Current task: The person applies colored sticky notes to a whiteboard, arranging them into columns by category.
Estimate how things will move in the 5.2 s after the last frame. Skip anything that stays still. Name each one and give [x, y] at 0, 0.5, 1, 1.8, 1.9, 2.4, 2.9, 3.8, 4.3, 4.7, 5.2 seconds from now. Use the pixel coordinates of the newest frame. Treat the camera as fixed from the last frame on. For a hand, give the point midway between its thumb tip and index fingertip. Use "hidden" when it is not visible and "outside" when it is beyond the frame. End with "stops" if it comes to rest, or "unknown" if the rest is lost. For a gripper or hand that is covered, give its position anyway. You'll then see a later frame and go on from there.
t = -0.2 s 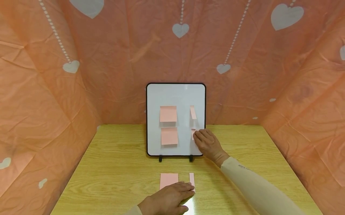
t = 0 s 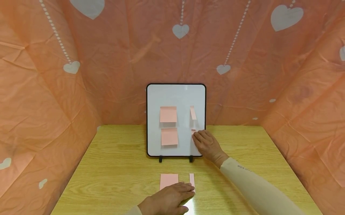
right hand: [192, 136] [192, 141] [191, 144] [191, 145] stops

